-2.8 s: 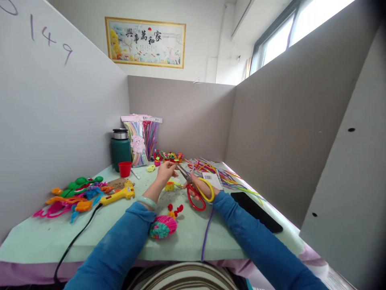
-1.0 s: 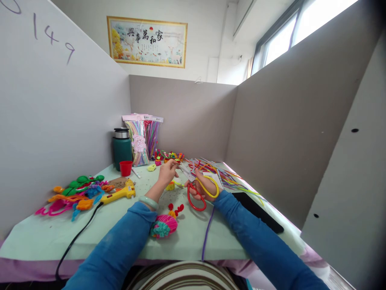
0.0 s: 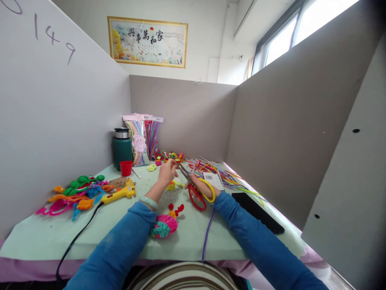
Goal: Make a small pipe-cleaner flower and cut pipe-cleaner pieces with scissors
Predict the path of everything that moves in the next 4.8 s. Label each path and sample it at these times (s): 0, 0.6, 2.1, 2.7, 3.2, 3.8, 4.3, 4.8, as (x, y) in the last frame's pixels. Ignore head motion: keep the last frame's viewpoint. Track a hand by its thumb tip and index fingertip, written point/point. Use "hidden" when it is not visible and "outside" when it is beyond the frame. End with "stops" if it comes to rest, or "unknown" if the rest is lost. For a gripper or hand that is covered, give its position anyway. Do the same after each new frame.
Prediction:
right hand: (193, 172)/(185, 188) (193, 171)/(185, 186) (191, 173)/(181, 189) (192, 173)/(183, 189) (190, 176)/(185, 189) (189, 179)/(188, 191) stops

